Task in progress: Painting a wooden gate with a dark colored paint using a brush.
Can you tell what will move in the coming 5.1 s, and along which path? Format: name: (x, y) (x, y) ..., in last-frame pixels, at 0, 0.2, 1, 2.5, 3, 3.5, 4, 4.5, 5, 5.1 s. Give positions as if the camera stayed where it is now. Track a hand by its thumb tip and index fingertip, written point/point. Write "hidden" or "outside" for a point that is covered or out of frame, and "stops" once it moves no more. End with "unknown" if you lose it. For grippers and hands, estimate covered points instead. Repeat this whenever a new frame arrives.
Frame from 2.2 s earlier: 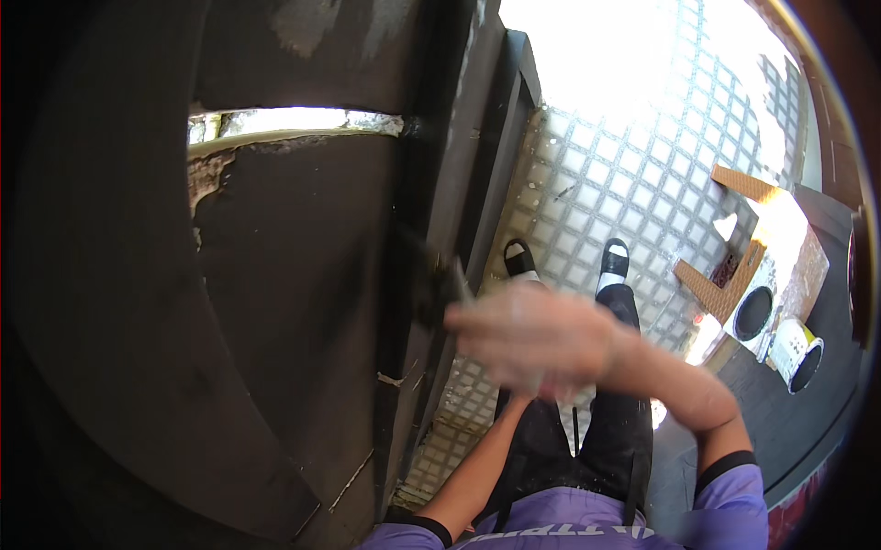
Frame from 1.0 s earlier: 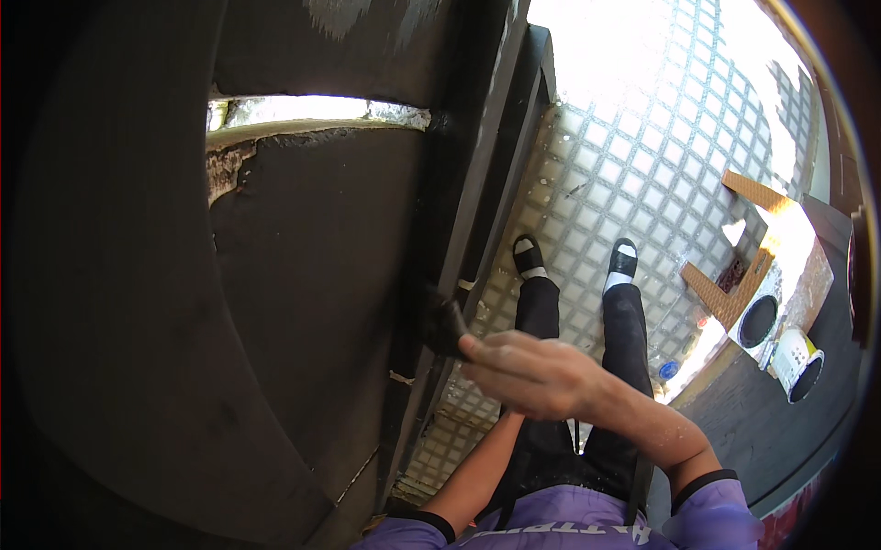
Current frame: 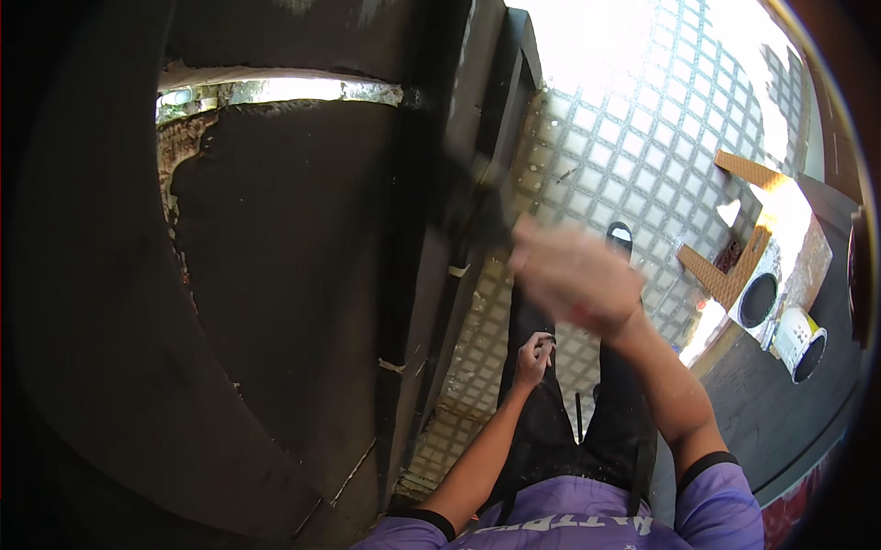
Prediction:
wide paintbrush with red-tipped handle: (493, 220) (511, 181) outside (626, 452) (719, 415) (767, 324) (762, 316) (758, 301) (770, 311) (750, 311)
left hand: (551, 343)/(551, 341) (549, 344)/(550, 341) (532, 331)/(536, 328) (550, 324)/(568, 299) (553, 246)/(569, 244) (696, 328)/(697, 317) (718, 279)/(712, 273) (720, 281)/(712, 273) (719, 284)/(715, 283) (710, 277)/(703, 274)
right hand: (535, 276)/(523, 264) (546, 216)/(540, 208) outside/(500, 10) (609, 458)/(621, 459) (723, 423)/(717, 418) (766, 325)/(762, 334) (758, 322)/(761, 321) (753, 305)/(759, 305) (765, 315)/(769, 317) (745, 318)/(751, 319)

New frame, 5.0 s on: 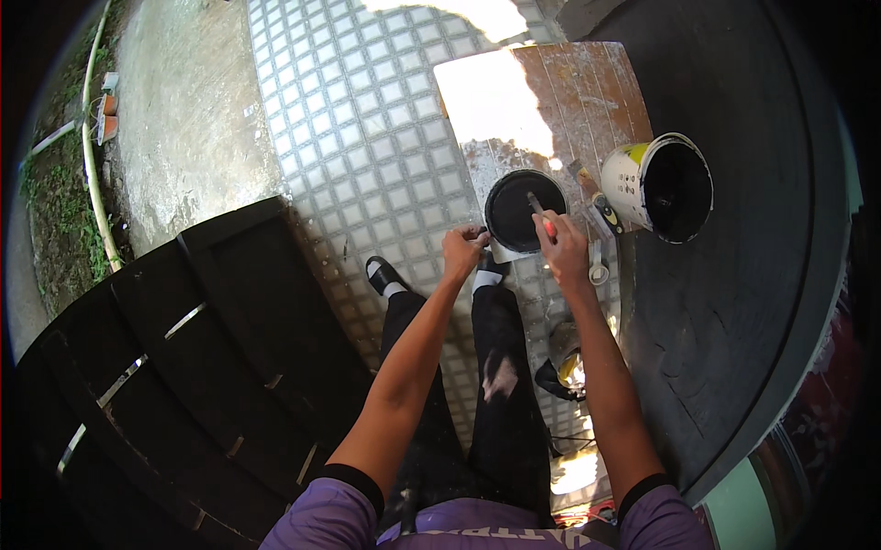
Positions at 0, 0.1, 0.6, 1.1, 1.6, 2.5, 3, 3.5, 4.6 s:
wide paintbrush with red-tipped handle: (538, 212) (498, 242) (497, 297) (389, 336) (178, 347) (104, 369) (125, 343) (144, 324) (145, 326)
left hand: (486, 233)/(485, 234) (465, 239)/(461, 240) (365, 376)/(360, 371) (444, 466)/(439, 460) (215, 509)/(206, 507) (381, 385)/(387, 379) (390, 383)/(388, 377) (386, 381)/(385, 377) (389, 372)/(388, 368)
right hand: (536, 222)/(545, 217) (500, 254)/(508, 247) (525, 301)/(525, 299) (420, 342)/(419, 339) (185, 358)/(197, 340) (107, 374)/(110, 361) (125, 346)/(132, 335) (143, 327)/(160, 321) (144, 325)/(162, 324)

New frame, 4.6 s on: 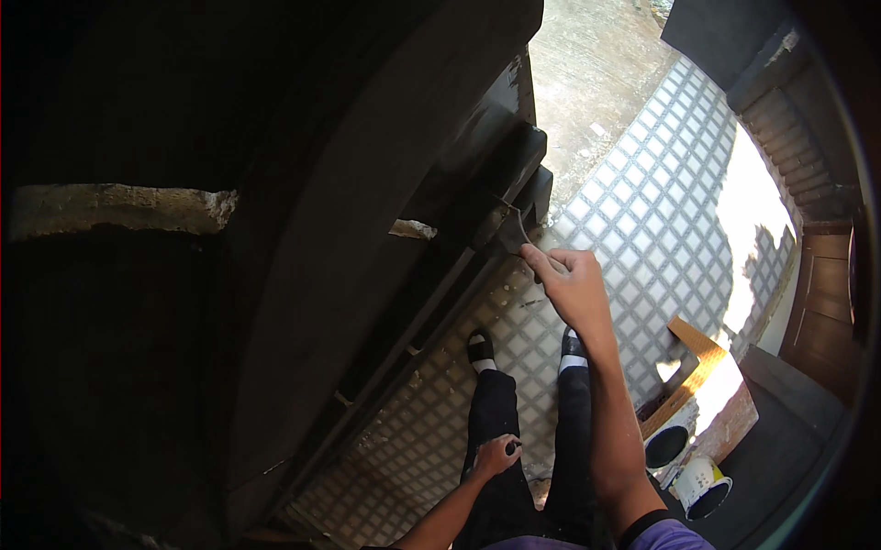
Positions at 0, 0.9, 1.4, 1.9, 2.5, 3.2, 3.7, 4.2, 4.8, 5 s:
wide paintbrush with red-tipped handle: (509, 234) (515, 151) (529, 182) (515, 212) (506, 216) (488, 241) (494, 210) (592, 318) outside outside
left hand: (521, 447)/(517, 441) (507, 447)/(504, 441) (508, 442)/(506, 431) (506, 425)/(503, 407) (511, 424)/(506, 409) (512, 418)/(509, 408) (508, 414)/(506, 405) (456, 395)/(457, 381) (527, 414)/(531, 405) (528, 388)/(534, 379)
right hand: (527, 244)/(545, 282) (536, 181)/(563, 236) (538, 187)/(562, 237) (529, 235)/(541, 278) (517, 232)/(535, 280) (502, 264)/(522, 306) (533, 242)/(553, 309) (600, 342)/(584, 362) outside outside

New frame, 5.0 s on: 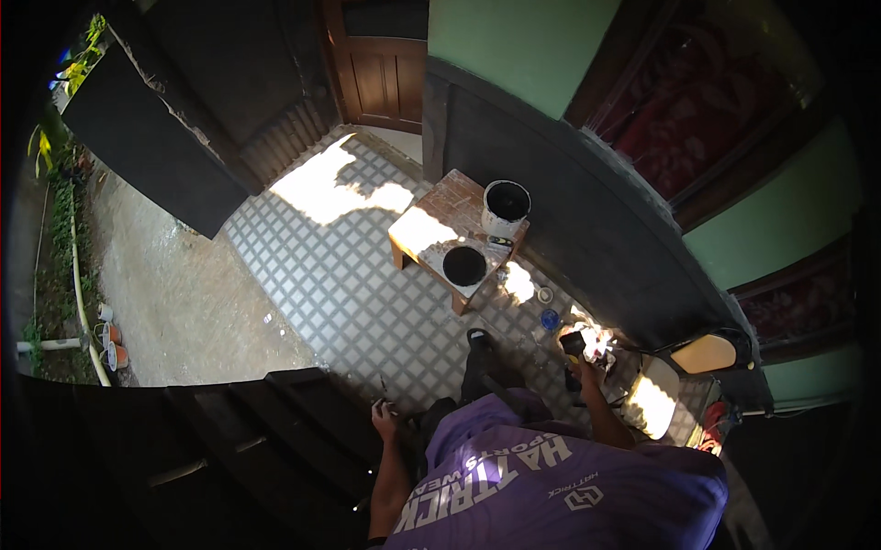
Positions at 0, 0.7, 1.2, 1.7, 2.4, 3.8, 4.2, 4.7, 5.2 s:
wide paintbrush with red-tipped handle: (577, 351) (508, 238) (476, 265) (465, 267) (468, 252) (511, 205) stops
left hand: (383, 401)/(382, 396) (415, 372)/(408, 373) (451, 311)/(447, 312) (449, 299)/(448, 302) (450, 298)/(451, 301) (438, 371)/(431, 368) (435, 360)/(436, 361) (440, 367)/(441, 367) (441, 368)/(440, 367)
right hand: (581, 355)/(578, 360) (516, 239)/(520, 234) (478, 272)/(484, 268) (466, 271)/(468, 267) (466, 252)/(469, 255) (513, 205)/(515, 205) stops

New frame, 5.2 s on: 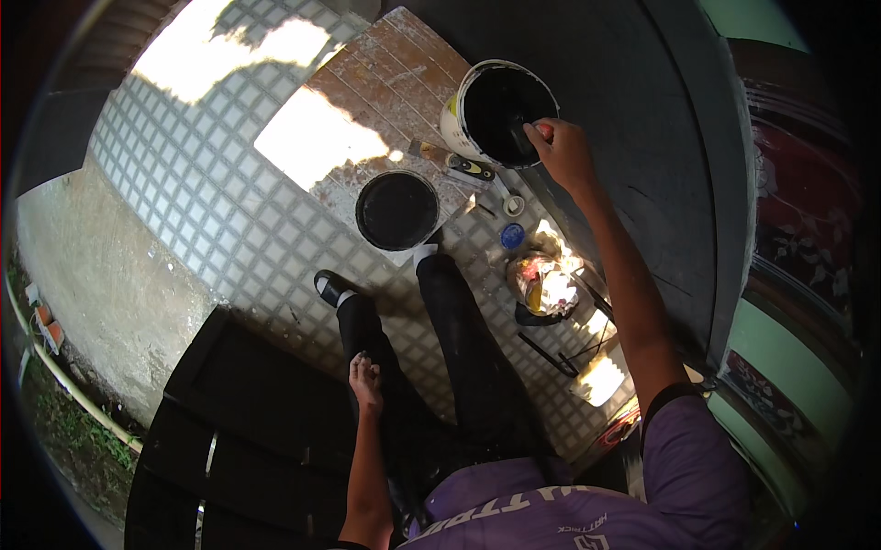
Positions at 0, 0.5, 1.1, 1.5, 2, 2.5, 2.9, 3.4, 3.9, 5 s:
wide paintbrush with red-tipped handle: (527, 133) (527, 132) (546, 127) (547, 132) (581, 145) (403, 199) (429, 211) (398, 289) (485, 249) (401, 410)
left hand: (363, 359)/(363, 353) (375, 360)/(367, 353) (381, 362)/(369, 355) (377, 366)/(367, 364) (376, 376)/(365, 365) (365, 379)/(353, 361) (360, 379)/(343, 355) (322, 405)/(290, 398) (438, 451)/(426, 456) (432, 512)/(420, 520)
right hand: (530, 120)/(534, 120) (531, 135)/(535, 132) (549, 135)/(554, 130) (553, 119)/(559, 121) (625, 153)/(610, 161) (399, 211)/(407, 209) (425, 219)/(434, 214) (421, 289)/(426, 282) (489, 245)/(494, 251) (421, 408)/(423, 405)

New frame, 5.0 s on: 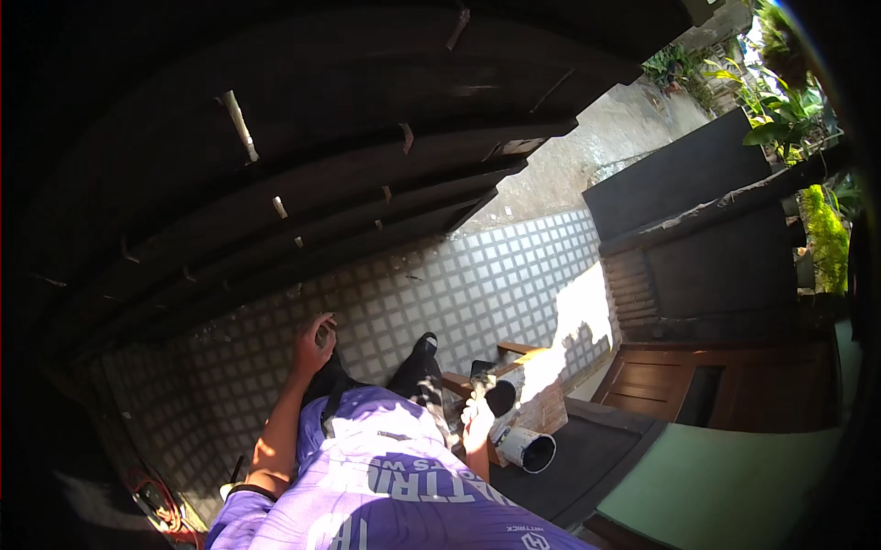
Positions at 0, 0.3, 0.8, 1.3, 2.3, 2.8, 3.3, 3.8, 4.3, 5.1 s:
wide paintbrush with red-tipped handle: (480, 384) (535, 324) (509, 294) (512, 291) (482, 360) (492, 404) (474, 426) (468, 373) (477, 216) (483, 177)
left hand: (330, 333)/(329, 316) (334, 322)/(323, 307) (348, 331)/(340, 324) (364, 312)/(351, 308) (312, 237)/(284, 225) (372, 282)/(375, 258) (369, 239)/(367, 215) (334, 298)/(331, 295) (186, 283)/(192, 295) (173, 273)/(173, 279)
right hand: (482, 396)/(473, 395) (532, 339)/(529, 335) (519, 302)/(515, 314) (521, 294)/(518, 311) (487, 377)/(485, 381) (495, 415)/(489, 421) (474, 444)/(472, 444) (437, 364)/(440, 365) (474, 232)/(484, 227) (486, 188)/(491, 181)

